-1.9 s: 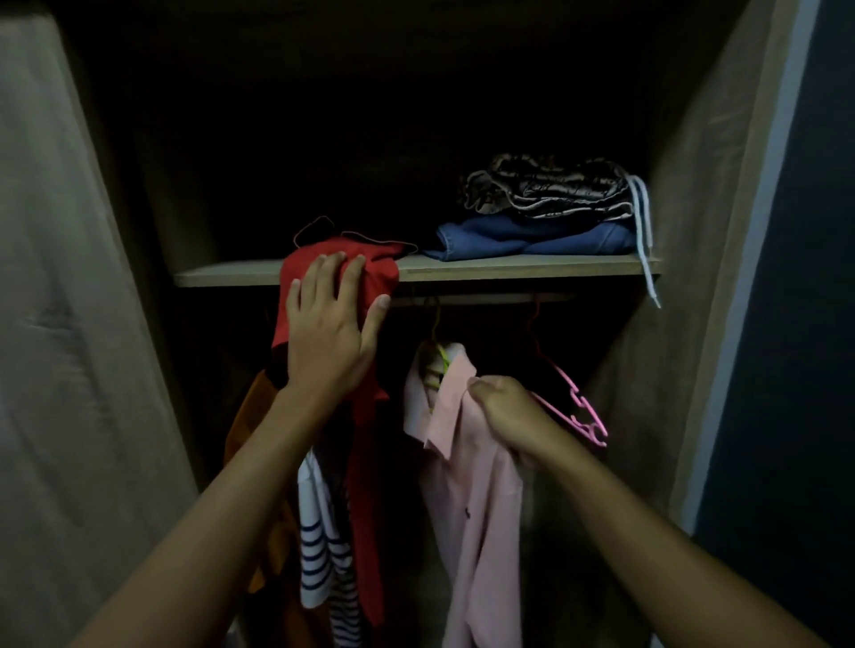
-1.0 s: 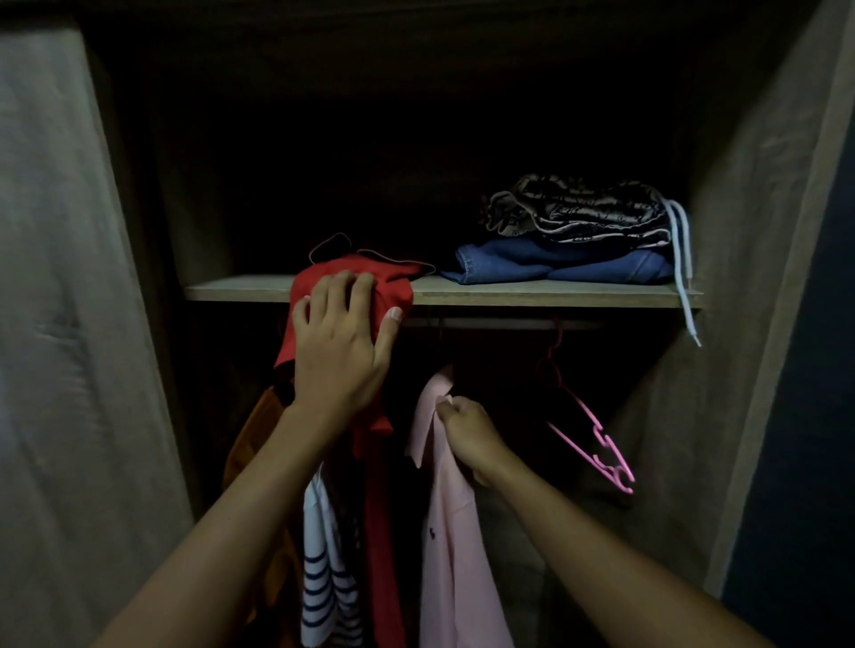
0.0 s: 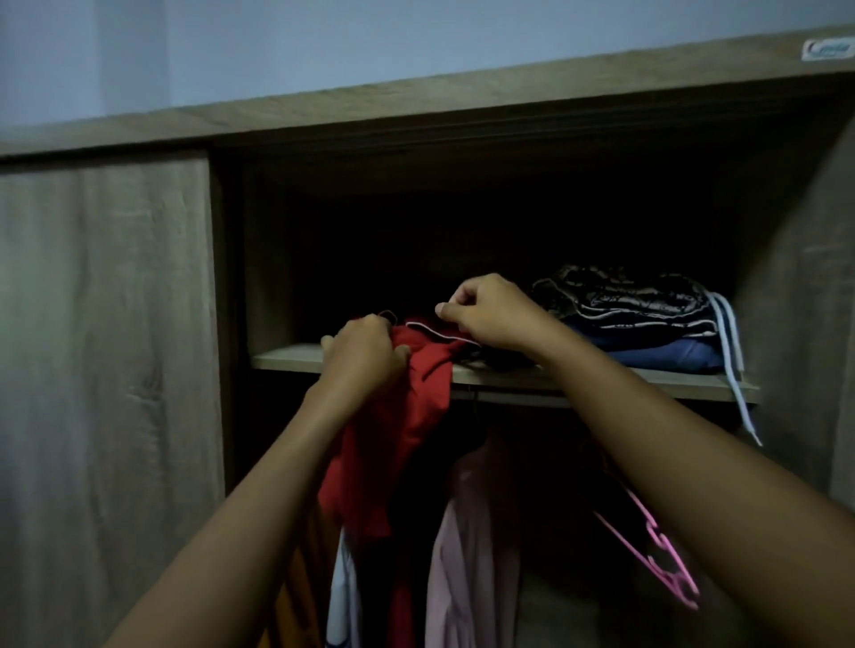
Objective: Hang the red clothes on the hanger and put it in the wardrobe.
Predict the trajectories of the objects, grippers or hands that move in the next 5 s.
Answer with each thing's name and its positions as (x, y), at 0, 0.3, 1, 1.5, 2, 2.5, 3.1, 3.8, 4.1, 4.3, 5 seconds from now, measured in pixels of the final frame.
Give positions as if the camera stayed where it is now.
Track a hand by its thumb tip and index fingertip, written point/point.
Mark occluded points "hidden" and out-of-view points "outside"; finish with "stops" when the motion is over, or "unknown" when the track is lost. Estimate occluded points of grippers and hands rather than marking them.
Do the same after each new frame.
red polo shirt: (390, 421) (401, 454) (434, 408) (404, 433) (337, 487) (231, 607) outside outside outside outside outside
left hand: (409, 341)/(391, 335) (425, 376)/(398, 382) (297, 342)/(294, 343) (246, 379)/(247, 311) (220, 355)/(239, 349) (165, 310)/(190, 315) (200, 394)/(219, 381) (209, 428)/(236, 437) (260, 417)/(278, 448) (218, 407)/(206, 446) (297, 459)/(294, 496)
right hand: (435, 305)/(450, 319) (405, 282)/(443, 293) (419, 303)/(434, 312) (416, 295)/(415, 306) (413, 315)/(370, 301) (345, 445)/(332, 431) (214, 417)/(246, 454) (427, 414)/(430, 443) (242, 551)/(274, 505) (311, 486)/(325, 508) (435, 467)/(456, 492)

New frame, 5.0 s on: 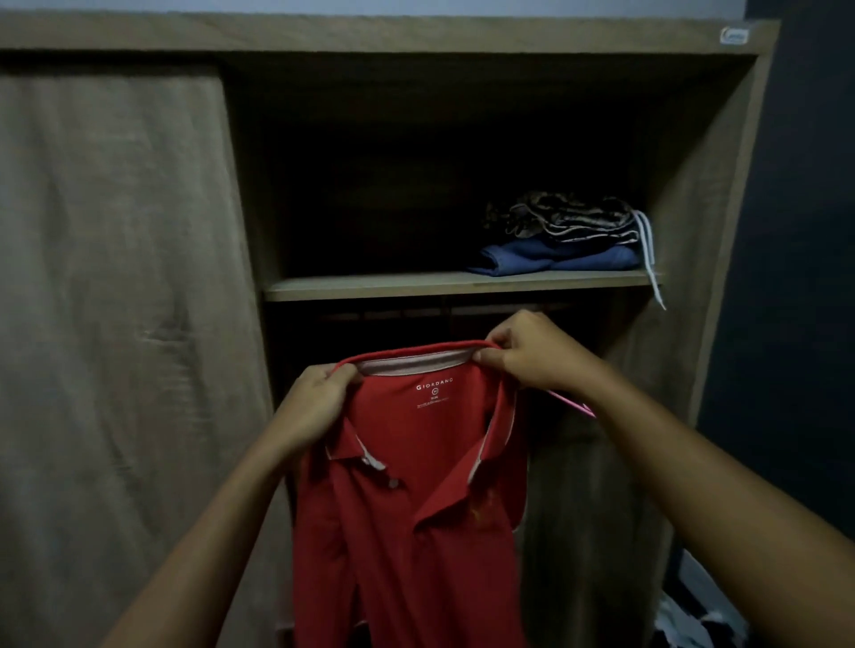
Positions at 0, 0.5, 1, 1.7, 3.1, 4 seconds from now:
red polo shirt: (412, 501) (489, 471) (492, 451) (485, 465) (461, 542) (465, 486)
pink plastic hanger: (572, 404) (572, 404) (564, 376) (570, 368) (609, 295) (509, 328)
left hand: (359, 366)/(366, 394) (483, 346)/(487, 371) (489, 336)/(486, 357) (488, 335)/(475, 361) (488, 292)/(481, 325) (291, 303)/(271, 284)
right hand: (476, 353)/(493, 368) (553, 357)/(573, 376) (560, 383)/(567, 380) (555, 370)/(551, 377) (590, 291)/(549, 334) (504, 318)/(542, 358)

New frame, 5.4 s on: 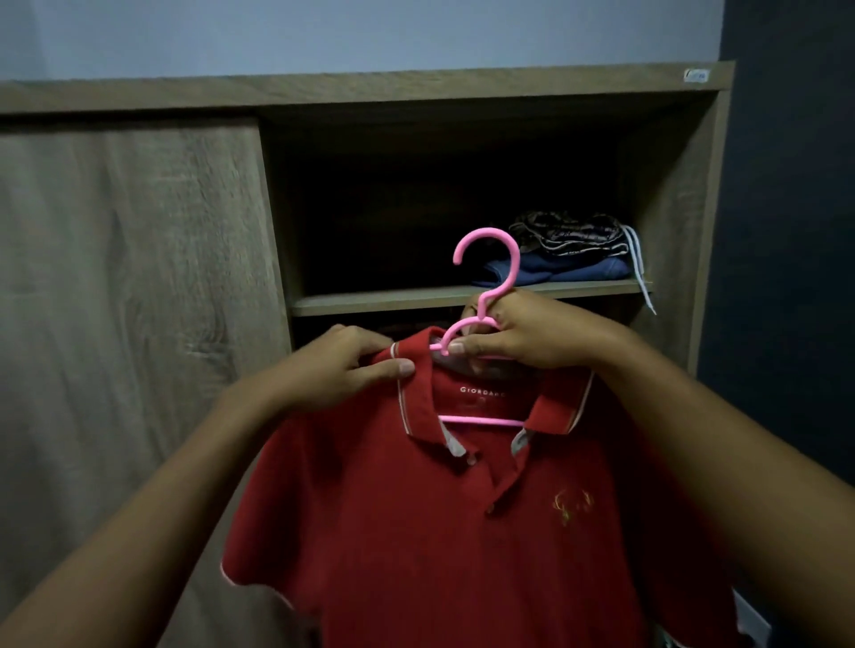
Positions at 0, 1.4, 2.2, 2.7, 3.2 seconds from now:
pink polo shirt: hidden hidden (482, 486) (480, 482) (520, 478)
red polo shirt: (468, 514) (485, 519) (671, 530) (594, 474) (581, 448)
pink plastic hanger: (474, 334) (459, 348) (567, 404) (548, 367) (548, 339)
left hand: (416, 365)/(392, 381) (407, 370)/(377, 395) (464, 384)/(453, 385) (471, 397)/(451, 402) (503, 405)/(486, 405)
right hand: (448, 345)/(474, 355) (549, 356)/(569, 380) (630, 395)/(661, 410) (592, 392)/(580, 403) (564, 369)/(558, 377)

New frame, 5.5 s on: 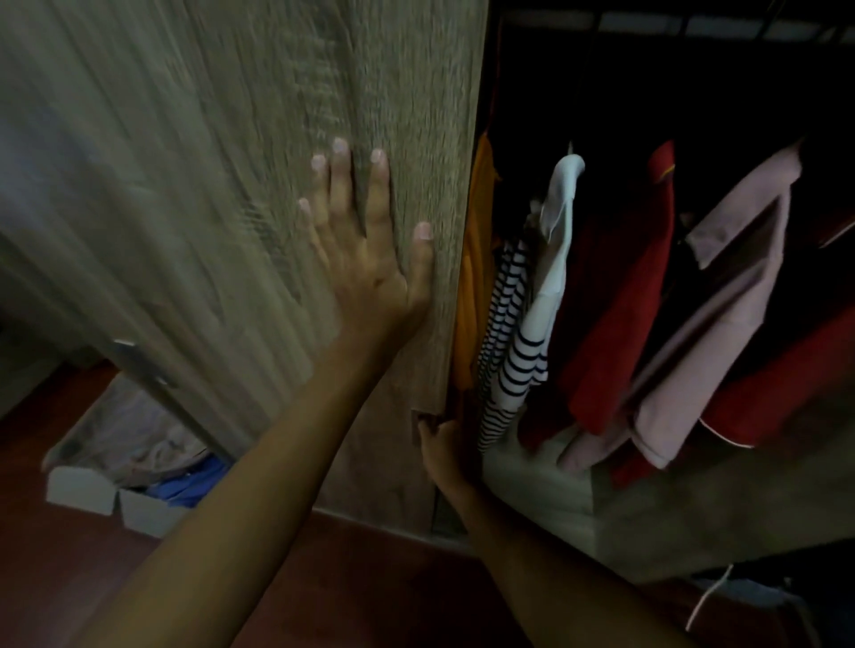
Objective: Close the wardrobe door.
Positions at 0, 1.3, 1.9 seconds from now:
wooden sliding wardrobe door: (294, 240) (713, 320) outside
left hand: (414, 218)/(360, 160) (835, 326)/(840, 257) outside
right hand: (422, 417)/(447, 421) (697, 484)/(691, 514) (805, 511)/(803, 535)

